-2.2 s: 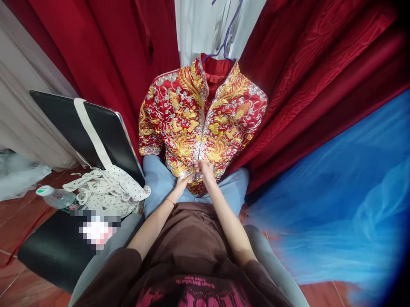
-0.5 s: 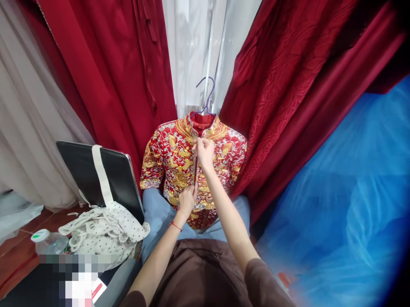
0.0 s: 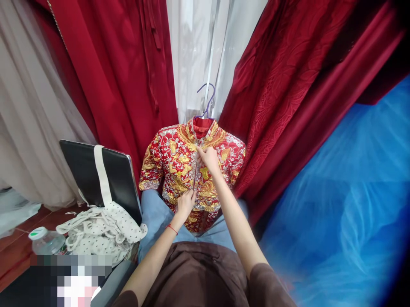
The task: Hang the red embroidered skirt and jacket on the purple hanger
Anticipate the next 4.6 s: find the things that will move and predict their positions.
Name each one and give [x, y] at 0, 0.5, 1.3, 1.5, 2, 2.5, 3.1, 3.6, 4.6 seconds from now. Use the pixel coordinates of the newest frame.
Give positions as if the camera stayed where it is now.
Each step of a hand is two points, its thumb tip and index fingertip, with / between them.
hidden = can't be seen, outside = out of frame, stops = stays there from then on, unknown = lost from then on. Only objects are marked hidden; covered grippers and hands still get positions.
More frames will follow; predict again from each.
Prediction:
left hand: [195, 192]/[194, 197] [180, 141]/[176, 135] [180, 127]/[176, 133] [180, 124]/[175, 133] [172, 140]/[164, 135] [158, 143]/[152, 145] [162, 153]/[148, 146] [158, 158]/[153, 158] [194, 133]/[192, 130]
right hand: [195, 145]/[198, 155] [212, 133]/[227, 124] [202, 140]/[220, 124] [211, 132]/[219, 126] [223, 138]/[230, 137] [232, 157]/[245, 150] [242, 181]/[254, 182] [257, 180]/[261, 179] [204, 138]/[201, 130]

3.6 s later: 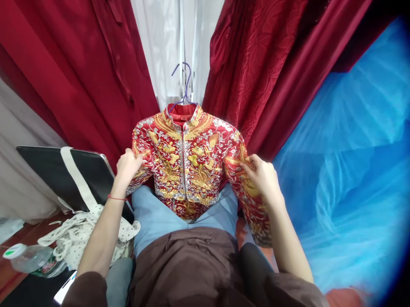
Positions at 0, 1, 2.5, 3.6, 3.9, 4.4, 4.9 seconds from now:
left hand: [139, 154]/[135, 154] [174, 123]/[172, 119] [168, 123]/[162, 111] [186, 126]/[178, 126] [186, 125]/[178, 127] [183, 128]/[177, 125] [179, 173]/[163, 169]
right hand: [242, 163]/[245, 162] [185, 126]/[181, 118] [200, 117]/[208, 112] [180, 131]/[177, 136] [182, 137]/[179, 144] [183, 158]/[181, 165] [181, 182]/[179, 189]

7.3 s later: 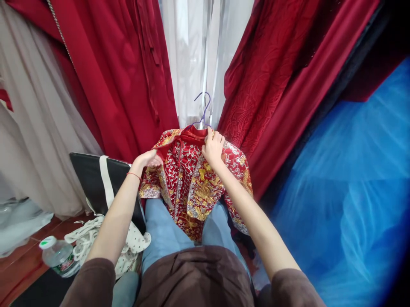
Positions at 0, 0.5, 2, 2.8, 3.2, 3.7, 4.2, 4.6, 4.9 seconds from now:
red and gold embroidered jacket: [204, 175] [207, 177] [219, 183] [236, 184] [249, 199] [234, 208] [252, 223] [231, 223] [224, 223]
red embroidered skirt: [182, 183] [182, 183] [182, 183] [182, 183] [182, 183] [182, 183] [182, 183] [182, 183] [188, 167]
left hand: [158, 151]/[163, 162] [158, 124]/[155, 123] [166, 136]/[167, 137] [184, 129]/[184, 136] [183, 129]/[185, 136] [230, 164]/[236, 157] [247, 207]/[232, 197] [229, 200]/[213, 203] [218, 185]/[206, 195]
right hand: [206, 144]/[209, 128] [203, 139]/[206, 135] [215, 145]/[210, 140] [242, 139]/[245, 139] [268, 155]/[278, 156] [238, 172]/[245, 174] [246, 190]/[258, 195] [233, 180]/[219, 177] [208, 161]/[206, 166]

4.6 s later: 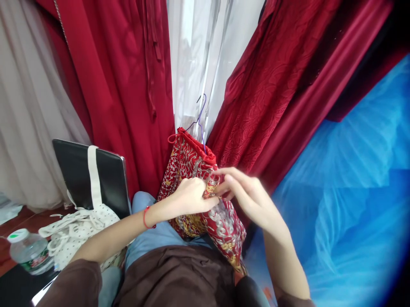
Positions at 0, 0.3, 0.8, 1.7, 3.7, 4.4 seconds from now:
red and gold embroidered jacket: [219, 218] [214, 218] [191, 235] [173, 178] [171, 172] [186, 176]
red embroidered skirt: [184, 169] [183, 163] [191, 151] hidden [191, 177] [191, 177]
left hand: [219, 197]/[204, 199] [210, 183]/[199, 192] [176, 179]/[179, 176] unknown
right hand: [226, 178]/[213, 174] [203, 159]/[200, 164] [217, 159]/[211, 163] [189, 137]/[195, 147] [189, 133]/[185, 124] [201, 128]/[197, 118]

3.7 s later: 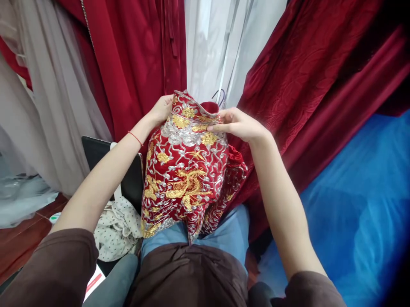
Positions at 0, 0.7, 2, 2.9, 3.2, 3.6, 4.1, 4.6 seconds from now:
red and gold embroidered jacket: [187, 171] [198, 174] [192, 164] [108, 170] [123, 167] [120, 169] [123, 159] [120, 172]
red embroidered skirt: [231, 188] [231, 188] [231, 188] [231, 188] [231, 188] [231, 188] [231, 188] [203, 184]
left hand: [184, 94]/[183, 105] [173, 129]/[178, 121] [168, 153]/[176, 145] [86, 149]/[96, 151] [83, 161]/[103, 158] [132, 136]/[126, 129] unknown
right hand: [207, 131]/[203, 122] [220, 126]/[215, 116] [202, 145]/[204, 141] [145, 173]/[128, 172] [151, 178]/[133, 179] [163, 174]/[161, 151] [160, 152]/[147, 140] [187, 154]/[180, 135]

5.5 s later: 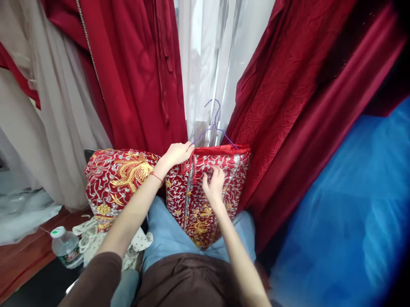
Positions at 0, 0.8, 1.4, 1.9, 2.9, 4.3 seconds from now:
left hand: [194, 146]/[190, 148] [193, 148]/[191, 147] [191, 150]/[191, 147] [190, 151]/[191, 148] [197, 160]/[194, 151] [188, 156]/[193, 148]
right hand: [207, 175]/[211, 165] [207, 163]/[207, 164] [219, 161]/[217, 162] [193, 152]/[196, 161] [205, 167]/[205, 172] [236, 177]/[229, 179]

